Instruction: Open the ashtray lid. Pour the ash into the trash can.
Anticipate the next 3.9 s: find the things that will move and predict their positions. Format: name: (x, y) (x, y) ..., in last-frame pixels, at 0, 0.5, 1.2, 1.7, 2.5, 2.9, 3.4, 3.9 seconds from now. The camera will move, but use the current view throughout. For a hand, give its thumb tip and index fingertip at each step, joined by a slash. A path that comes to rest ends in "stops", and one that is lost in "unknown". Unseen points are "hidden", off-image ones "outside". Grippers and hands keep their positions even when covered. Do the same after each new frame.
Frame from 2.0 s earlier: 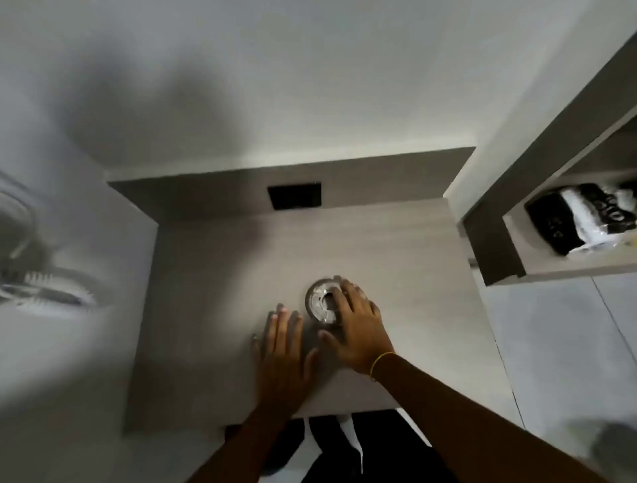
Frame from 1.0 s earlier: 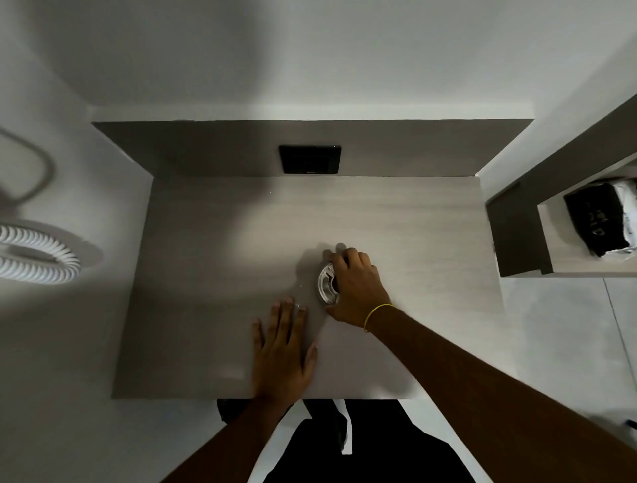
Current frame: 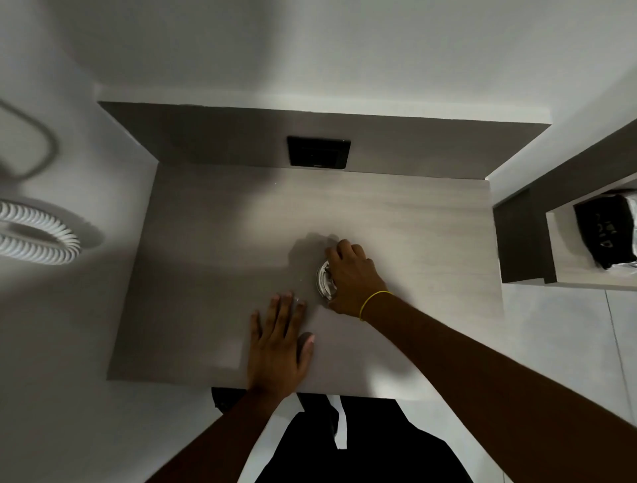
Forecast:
shiny metal ashtray lid with center hole: (337, 280) (346, 277) (405, 286) (410, 290) stops
round metal ashtray bowl: (339, 278) (339, 278) (339, 278) (339, 278) (320, 284) (219, 365) (220, 402) hidden
left hand: (309, 335)/(297, 301) (309, 336)/(296, 300) (309, 335)/(296, 302) (309, 335)/(296, 301) (306, 335)/(288, 304) (245, 423)/(213, 395) (245, 474)/(218, 454) (259, 462)/(233, 446)
right hand: (329, 309)/(330, 258) (335, 303)/(338, 253) (386, 299)/(395, 266) (366, 275)/(370, 250) (343, 281)/(331, 273) (237, 367)/(235, 358) (238, 395)/(205, 398) (250, 385)/(221, 399)

